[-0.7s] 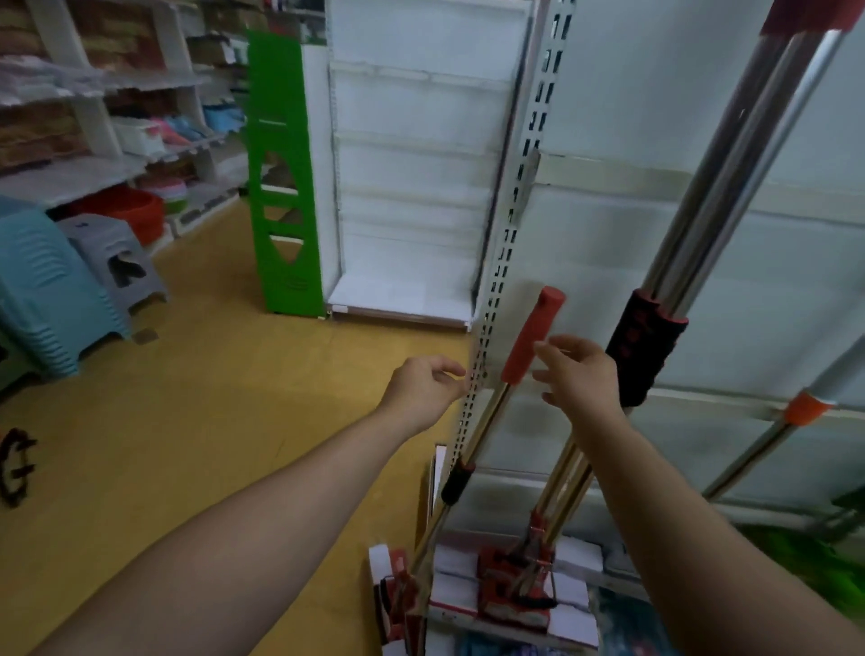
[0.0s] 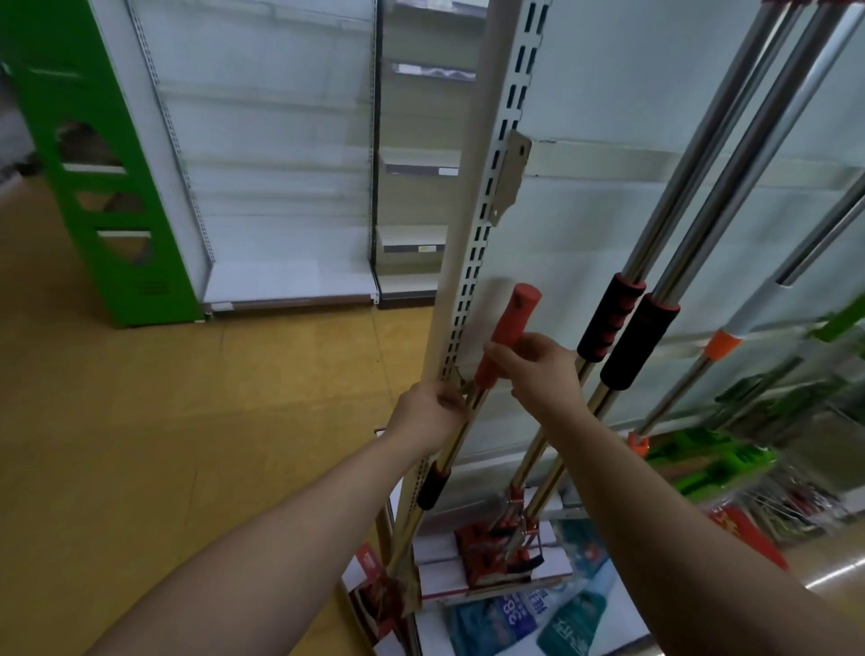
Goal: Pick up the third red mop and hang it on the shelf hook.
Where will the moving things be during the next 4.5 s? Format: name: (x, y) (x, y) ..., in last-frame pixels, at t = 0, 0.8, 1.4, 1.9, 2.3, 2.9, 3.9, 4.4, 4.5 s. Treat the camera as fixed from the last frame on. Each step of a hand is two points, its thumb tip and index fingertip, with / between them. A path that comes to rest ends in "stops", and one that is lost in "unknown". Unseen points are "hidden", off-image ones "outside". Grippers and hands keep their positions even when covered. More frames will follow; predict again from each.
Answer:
red-handled mop with steel pole and black grip: (435, 480) (377, 506) (330, 516) (342, 547) outside outside hidden hidden hidden
left hand: (463, 408)/(468, 403) (416, 432)/(424, 417) (391, 401)/(406, 390) (402, 378)/(418, 364) (460, 399)/(475, 385) (736, 448)/(708, 418) outside outside outside
right hand: (490, 339)/(496, 336) (407, 359)/(421, 357) (386, 304)/(401, 308) (411, 236)/(419, 251) (494, 215)/(486, 230) outside unknown

